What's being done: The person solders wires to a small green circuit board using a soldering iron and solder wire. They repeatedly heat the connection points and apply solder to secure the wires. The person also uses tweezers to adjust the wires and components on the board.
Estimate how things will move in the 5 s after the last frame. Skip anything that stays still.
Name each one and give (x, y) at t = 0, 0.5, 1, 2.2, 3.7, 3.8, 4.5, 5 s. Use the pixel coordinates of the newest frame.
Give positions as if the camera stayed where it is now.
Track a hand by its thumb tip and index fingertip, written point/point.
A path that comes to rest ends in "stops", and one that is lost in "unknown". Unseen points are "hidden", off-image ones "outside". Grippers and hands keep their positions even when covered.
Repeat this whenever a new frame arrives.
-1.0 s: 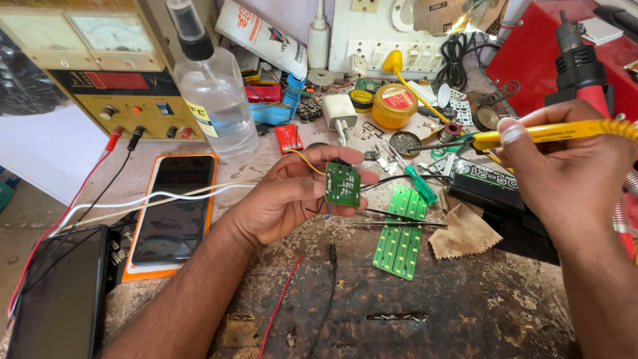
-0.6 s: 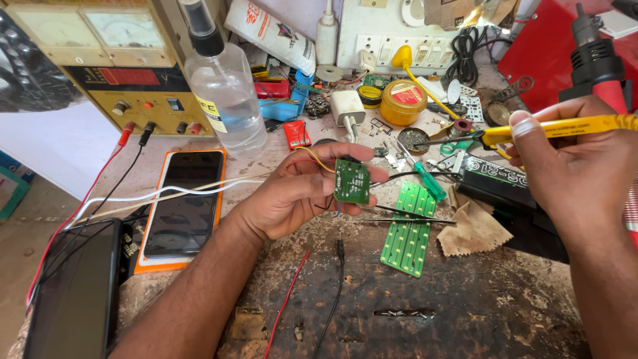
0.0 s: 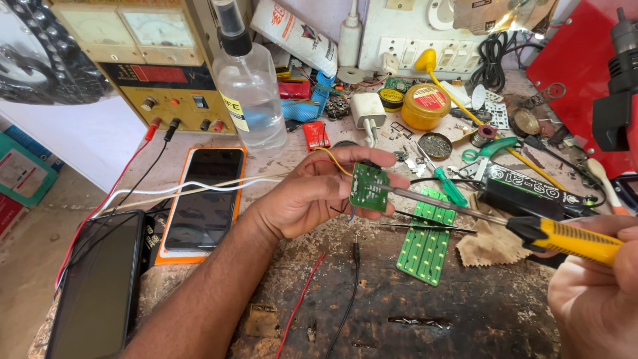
small green circuit board with wires: (370, 187) (370, 193) (371, 193) (373, 191) (377, 174) (400, 174) (455, 206) (435, 218)
yellow soldering iron: (548, 234) (541, 231) (538, 217) (550, 210) (603, 164) (571, 161) (511, 160) (484, 176)
left hand: (350, 186)/(390, 159) (348, 190)/(393, 164) (349, 191)/(394, 166) (352, 190)/(394, 161) (380, 183)/(390, 140) (394, 196)/(385, 142) (435, 229)/(441, 215) (427, 231)/(429, 225)
right hand: (598, 248)/(587, 247) (613, 247)/(596, 246) (617, 220)/(581, 230) (628, 212)/(581, 227) (563, 220)/(611, 205) (507, 215)/(561, 189) (441, 235)/(508, 196) (427, 240)/(465, 217)

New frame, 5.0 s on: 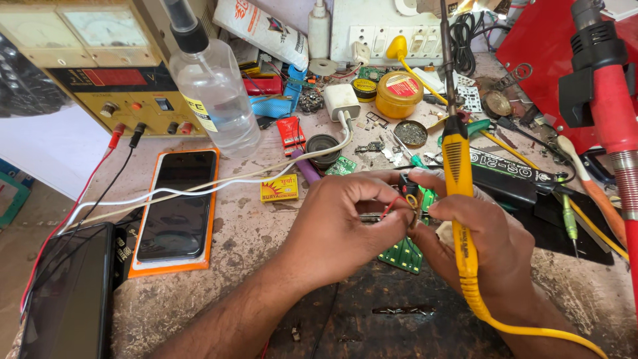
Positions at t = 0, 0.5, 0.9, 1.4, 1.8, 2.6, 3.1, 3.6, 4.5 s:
small green circuit board with wires: (412, 204) (384, 175) (370, 181) (370, 184) (371, 186) (365, 177) (350, 150) (361, 154) (436, 203)
yellow soldering iron: (457, 160) (556, 158) (549, 231) (557, 246) (559, 237) (543, 237) (566, 226) (586, 191) (492, 167)
left hand: (404, 218)/(406, 212) (361, 187)/(366, 174) (346, 187)/(345, 172) (346, 188)/(347, 170) (349, 189)/(349, 171) (344, 181)/(345, 162) (327, 159)/(333, 141) (347, 164)/(351, 156) (421, 219)/(411, 207)
right hand: (407, 227)/(440, 202) (499, 223)/(560, 179) (556, 242)/(594, 210) (547, 239)/(582, 211) (540, 237)/(576, 211) (535, 236)/(576, 215) (532, 234)/(574, 217) (524, 230)/(579, 216) (432, 240)/(476, 206)

